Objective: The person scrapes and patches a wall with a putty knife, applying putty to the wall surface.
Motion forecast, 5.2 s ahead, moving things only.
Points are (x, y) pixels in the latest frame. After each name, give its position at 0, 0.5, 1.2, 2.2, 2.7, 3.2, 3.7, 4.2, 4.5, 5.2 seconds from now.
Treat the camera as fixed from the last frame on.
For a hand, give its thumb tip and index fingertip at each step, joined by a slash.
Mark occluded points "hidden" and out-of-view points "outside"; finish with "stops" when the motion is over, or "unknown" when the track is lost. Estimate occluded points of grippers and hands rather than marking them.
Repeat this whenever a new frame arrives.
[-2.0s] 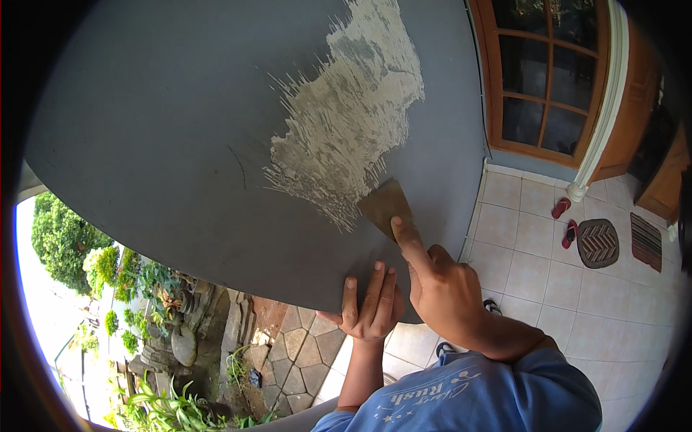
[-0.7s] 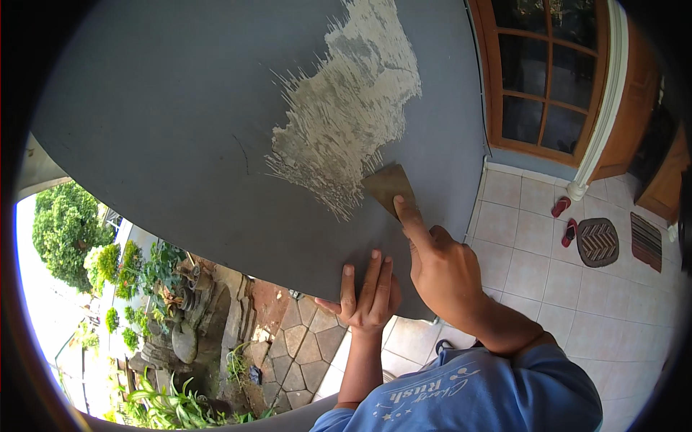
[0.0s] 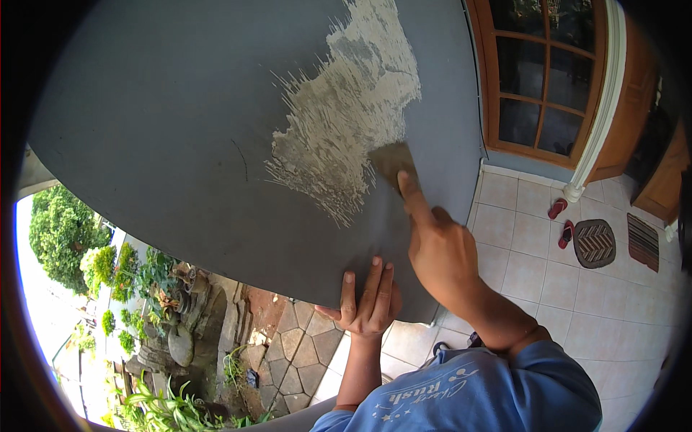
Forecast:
metal putty knife with wooden handle: (400, 173) (393, 194) (386, 205) (377, 174) (392, 186) (385, 184) (365, 166) (372, 178) (434, 154) (429, 156)
left hand: (380, 277)/(388, 267) (381, 278)/(387, 267) (381, 277)/(388, 266) (368, 275)/(372, 266) (363, 277)/(368, 266) (361, 279)/(367, 269) (359, 281)/(364, 268) (362, 278)/(363, 266) (351, 193)/(321, 166) (445, 201)/(423, 178)
right hand: (416, 227)/(406, 182) (417, 232)/(406, 184) (411, 244)/(398, 196) (411, 221)/(388, 187) (416, 213)/(395, 182) (413, 215)/(391, 184) (400, 209)/(379, 175) (401, 207)/(381, 177) (451, 181)/(440, 160) (459, 189)/(439, 160)

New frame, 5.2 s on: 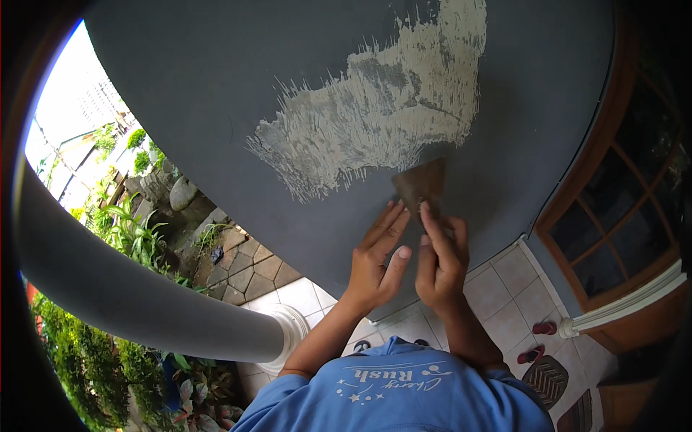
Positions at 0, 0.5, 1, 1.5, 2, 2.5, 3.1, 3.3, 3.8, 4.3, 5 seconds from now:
metal putty knife with wooden handle: (422, 195) (342, 230) (343, 227) (353, 216) (365, 224) (317, 178) (319, 178) (355, 225) (346, 223) stops
left hand: (409, 238)/(409, 208) (336, 231)/(356, 219) (346, 220)/(366, 212) (356, 200)/(381, 192) (368, 209)/(390, 200) (327, 165)/(349, 159) (326, 172)/(354, 166) (353, 204)/(375, 199) (350, 207)/(371, 201) (354, 210)/(373, 205) (347, 223)/(364, 215)
right hand: (427, 240)/(425, 205) (425, 96)/(420, 53) (417, 77)/(417, 31) (421, 73)/(420, 26) (422, 78)/(421, 29) (416, 70)/(412, 22) (408, 80)/(406, 32) (412, 80)/(410, 34) (414, 87)/(412, 38) (417, 96)/(418, 43) unknown

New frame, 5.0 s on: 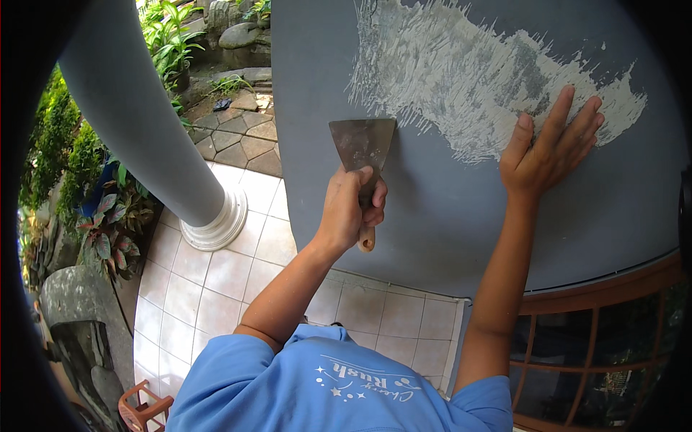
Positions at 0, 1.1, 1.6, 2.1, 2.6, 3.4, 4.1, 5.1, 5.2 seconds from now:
metal putty knife with wooden handle: (363, 160) (350, 160) (366, 141) (362, 157) (386, 113) (363, 161) (377, 129) (360, 133) (358, 161)
left hand: (364, 157)/(383, 165) (352, 167)/(373, 180) (374, 145)/(387, 176) (371, 161)/(382, 188) (388, 131)/(400, 163) (374, 168)/(386, 187) (385, 140)/(401, 166) (369, 143)/(386, 170) (369, 162)/(382, 186)

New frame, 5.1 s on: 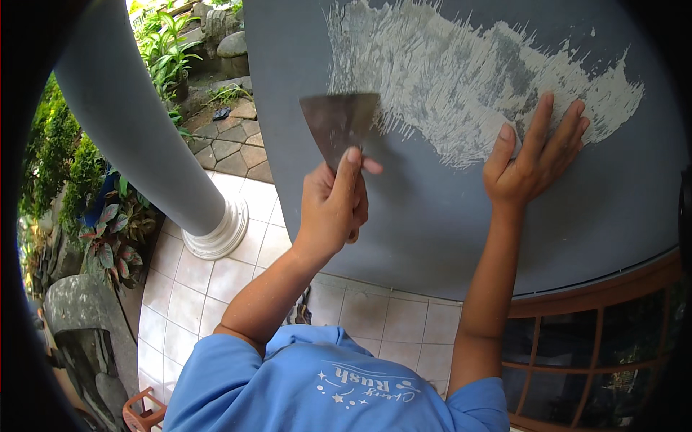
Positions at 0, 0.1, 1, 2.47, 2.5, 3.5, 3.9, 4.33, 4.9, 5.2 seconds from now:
metal putty knife with wooden handle: (343, 141) (344, 169) (354, 159) (350, 106) (348, 100) (347, 179) (356, 178) (350, 171) (360, 150) (355, 164)
left hand: (352, 151)/(372, 177) (354, 170)/(370, 193) (365, 159)/(381, 182) (361, 113)/(387, 140) (363, 118)/(385, 145) (360, 179)/(380, 195) (371, 180)/(391, 194) (364, 166)/(383, 182) (372, 155)/(399, 168) (369, 160)/(394, 172)

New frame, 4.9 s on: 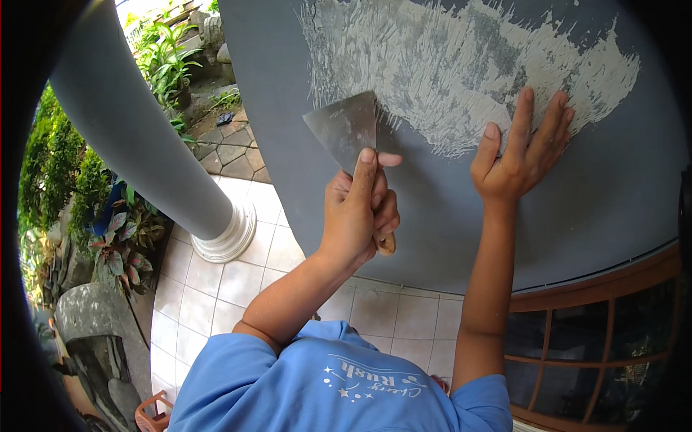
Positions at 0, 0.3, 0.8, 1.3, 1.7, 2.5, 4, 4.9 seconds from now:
metal putty knife with wooden handle: (353, 146) (349, 160) (352, 167) (339, 171) (313, 94) (309, 131) (322, 92) (344, 130)
left hand: (365, 150)/(394, 162) (362, 156)/(389, 167) (361, 165)/(386, 175) (349, 176)/(370, 189) (337, 106)/(361, 124) (320, 131)/(344, 149) (337, 100)/(360, 128) (357, 136)/(377, 159)

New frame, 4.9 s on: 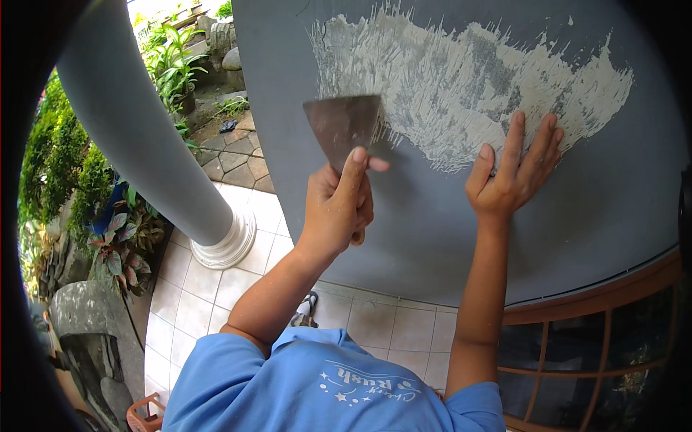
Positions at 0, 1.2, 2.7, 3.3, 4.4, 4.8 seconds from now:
metal putty knife with wooden handle: (346, 143) hidden (344, 107) (352, 166) (286, 167) (214, 184)
right hand: (490, 146)/(515, 110) (488, 145)/(511, 109) (487, 145)/(506, 109) (489, 147)/(505, 111) (396, 165)/(421, 124) (326, 165)/(326, 121)

